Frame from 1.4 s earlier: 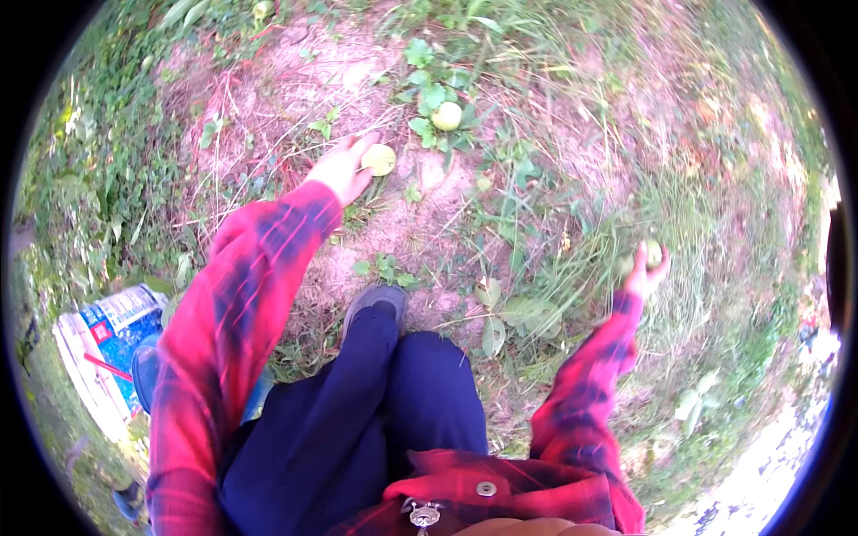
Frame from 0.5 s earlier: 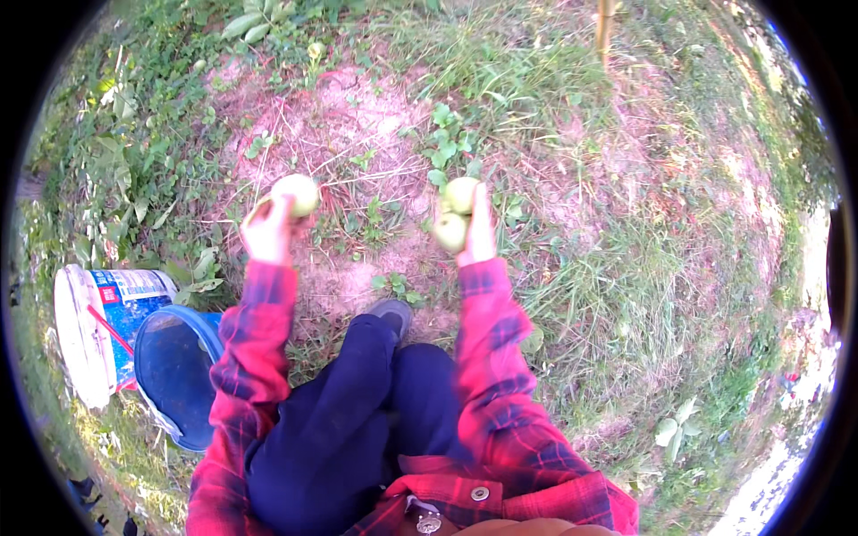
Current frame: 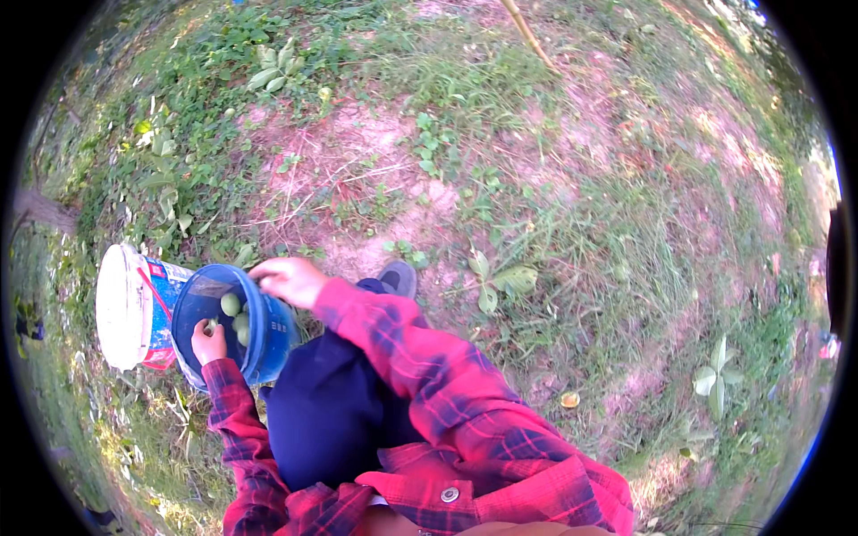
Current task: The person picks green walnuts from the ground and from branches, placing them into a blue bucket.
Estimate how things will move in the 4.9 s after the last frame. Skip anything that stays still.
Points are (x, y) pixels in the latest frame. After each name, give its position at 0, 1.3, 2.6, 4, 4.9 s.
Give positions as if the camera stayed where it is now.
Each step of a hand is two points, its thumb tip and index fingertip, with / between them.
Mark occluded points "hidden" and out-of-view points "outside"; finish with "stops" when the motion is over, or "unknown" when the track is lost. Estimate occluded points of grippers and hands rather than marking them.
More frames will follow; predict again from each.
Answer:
blue bucket: (235, 326) (235, 326) (235, 326) (282, 195) (632, 305)
green walnut: hidden (642, 304) (463, 343) hidden hidden
left hand: (218, 325)/(205, 319) (479, 301)/(487, 303) (415, 297)/(415, 295) (221, 229)/(233, 231) (607, 259)/(602, 259)
right hand: (263, 282)/(255, 271) (654, 308)/(649, 300) (478, 302)/(452, 251) (563, 476)/(568, 473) (576, 448)/(589, 448)

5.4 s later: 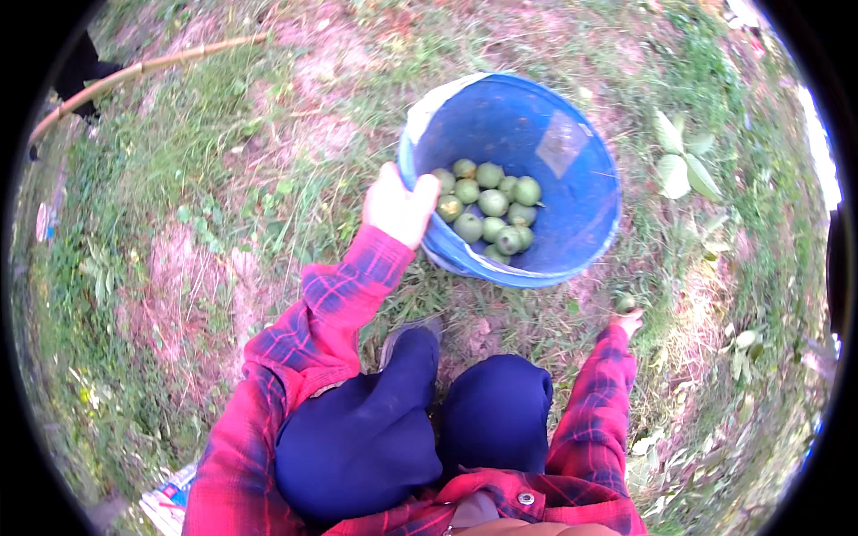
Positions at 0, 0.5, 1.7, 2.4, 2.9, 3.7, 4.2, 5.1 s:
blue bucket: (509, 181) (468, 72) (556, 72) (579, 92) (544, 46) (531, 176) (579, 217) (698, 375)
green walnut: (625, 303) (624, 284) hidden hidden hidden hidden hidden hidden
green walnut: (581, 91) (581, 91) (581, 91) (579, 107) (477, 154) hidden hidden hidden
left hand: (430, 178)/(405, 184) (425, 182)/(406, 157) (437, 97)/(440, 80) (406, 108)/(411, 88) (424, 121)/(427, 99) (389, 116)/(395, 114) (462, 145)/(461, 149) (716, 326)/(717, 321)
right hand: (614, 309)/(636, 303) (640, 278)/(634, 274) (596, 98)/(598, 92) (570, 110)/(594, 101) (599, 137)/(589, 104) (605, 384)/(598, 373) (668, 375)/(670, 372) (711, 418)/(716, 416)

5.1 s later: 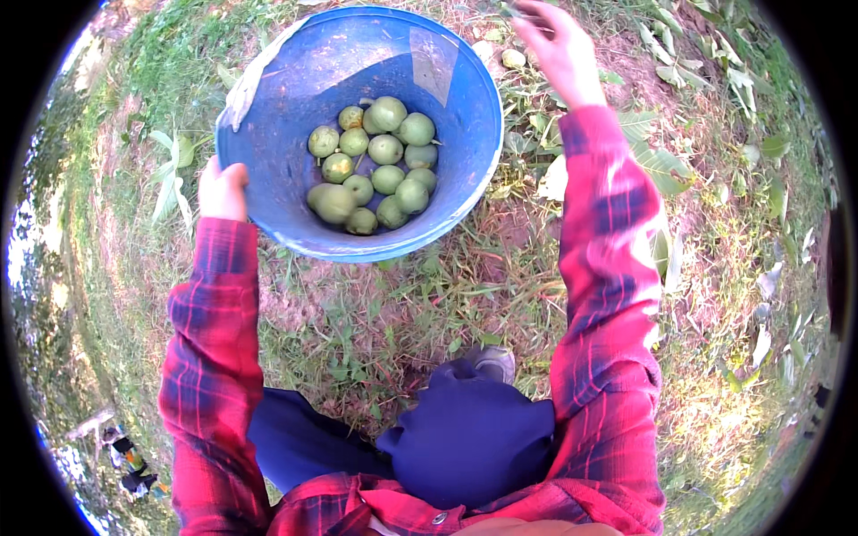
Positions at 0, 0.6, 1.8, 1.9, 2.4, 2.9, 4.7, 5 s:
blue bucket: (359, 134) (351, 155) (346, 122) (352, 119) (348, 122) (356, 127) (382, 126) (362, 125)
green walnut: hidden (563, 74) (499, 213) (491, 228) (682, 254) (508, 325) hidden hidden
green walnut: (512, 59) (512, 59) (557, 229) (578, 237) (662, 274) hidden hidden hidden
leafy walnut sprig: (654, 167) (654, 167) (600, 186) (541, 187) (610, 229) (503, 227) stops
left hand: (240, 174)/(246, 157) (232, 201)/(236, 166) (237, 159)/(240, 148) (253, 151)/(255, 142) (246, 158)/(250, 150) (250, 160)/(248, 154) (285, 117)/(295, 127) (275, 124)/(284, 132)
right hand: (518, 21)/(522, 3) (577, 62)/(566, 54) (567, 201)/(575, 186) (475, 244)/(487, 216) (678, 245)/(679, 240) (496, 330)/(505, 311) (454, 509)/(459, 504) (459, 524)/(462, 520)

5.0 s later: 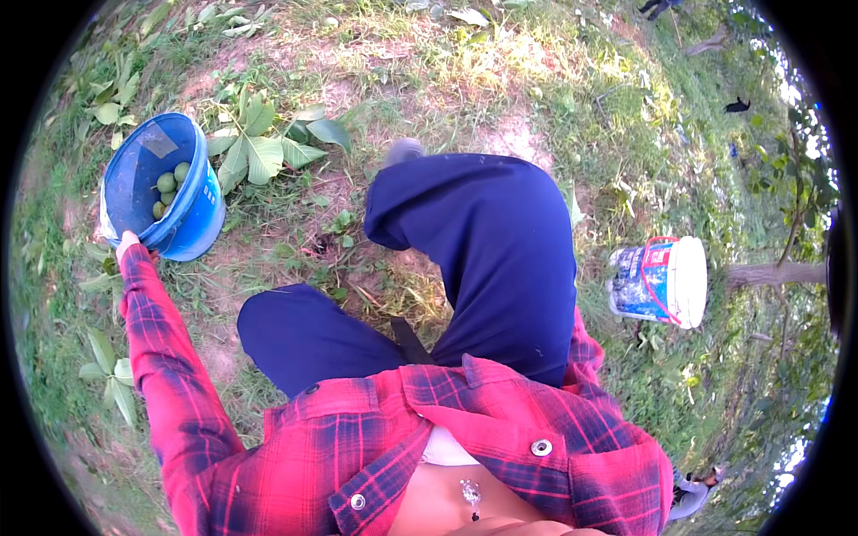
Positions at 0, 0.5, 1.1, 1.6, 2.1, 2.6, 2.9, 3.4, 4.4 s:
blue bucket: (164, 188) (175, 204) (395, 49) (462, 37) (435, 31) (440, 28) (438, 36) (445, 34) (437, 21)
green walnut: hidden hidden (574, 162) (574, 162) (577, 165) (560, 102) hidden hidden (712, 279)
green walnut: hidden hidden hidden (540, 95) (540, 95) (540, 95) (537, 104) (537, 107) (722, 275)
left hand: (128, 229)/(136, 240) (182, 267)/(179, 264) (347, 30)/(337, 42) (424, 39)/(418, 44) (388, 20)/(378, 20) outside outside (404, 10)/(393, 4) (396, 1)/(387, 4)
right hand: (540, 299)/(538, 298) (515, 212)/(515, 208) (542, 196)/(541, 193) (537, 201)/(543, 201) (569, 167)/(573, 165) (557, 103)/(557, 105) (534, 117)/(538, 109) (535, 117)/(538, 111) (729, 279)/(723, 282)

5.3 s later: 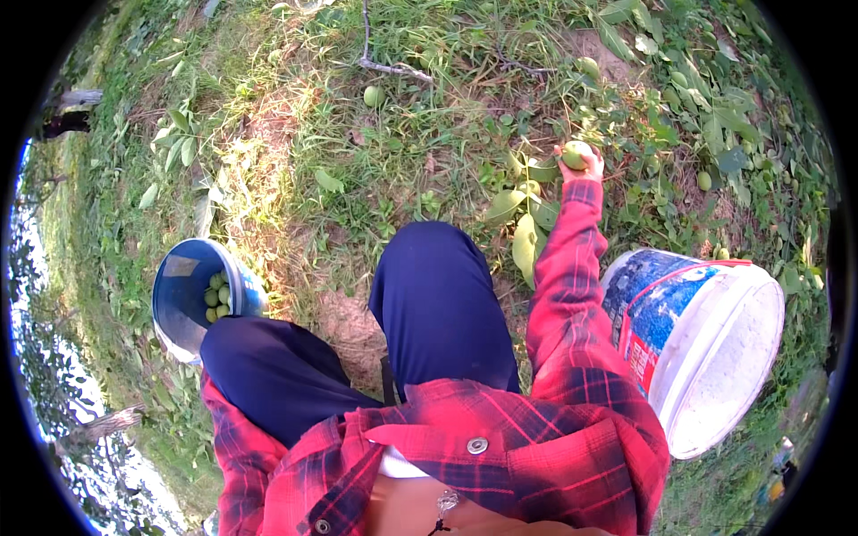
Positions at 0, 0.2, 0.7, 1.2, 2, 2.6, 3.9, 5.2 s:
blue bucket: (208, 295) (204, 258) (215, 221) (268, 149) (263, 158) (208, 164) stops
green walnut with leaves: (570, 161) (576, 203) (541, 190) (462, 72) hidden hidden hidden hidden
bare forked twig: (369, 63) (369, 63) (369, 63) (369, 63) (369, 63) outside hidden hidden
green walnut: (374, 96) (374, 96) (374, 96) (374, 96) (374, 96) (374, 96) (195, 143) hidden
green walnut: hidden hidden hidden (409, 58) (409, 58) (409, 58) (220, 100) (131, 214)
left hand: (208, 340)/(210, 344) (203, 314)/(205, 317) (165, 279)/(161, 278) (209, 168)/(199, 169) (198, 177)/(193, 171) (160, 181)/(147, 174) (203, 145)/(179, 132) (136, 217)/(124, 208)
right hand: (582, 150)/(587, 142) (592, 178)/(585, 176) (526, 199)/(538, 179) (470, 47)/(411, 49) (483, 78)/(495, 70) outside (215, 91)/(221, 76) (407, 128)/(406, 115)

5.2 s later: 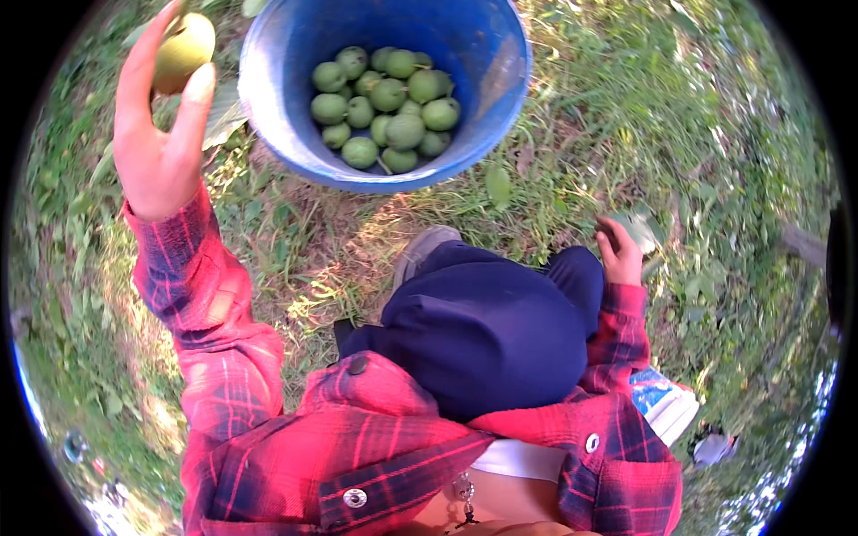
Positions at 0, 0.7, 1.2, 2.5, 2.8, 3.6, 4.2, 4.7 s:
blue bucket: (385, 87) (431, 99) (425, 84) (377, 77) (518, 5) (691, 67) (714, 82) (714, 82)
green walnut: hidden hidden hidden (656, 238) (669, 224) (672, 236) (693, 241) (703, 57)
left hand: (209, 72)/(184, 24) (509, 140)/(548, 116) (480, 155)/(529, 118) (409, 38)/(391, 37) (571, 34)/(555, 25) (694, 109)/(696, 99) (732, 149)/(744, 128) (712, 65)/(701, 51)
right hand: (606, 239)/(608, 224) (522, 363)/(526, 329) (577, 316)/(573, 308) (645, 234)/(657, 235) (665, 222)/(666, 224) (669, 236)/(674, 236) (703, 238)/(693, 233) (702, 179)/(700, 166)

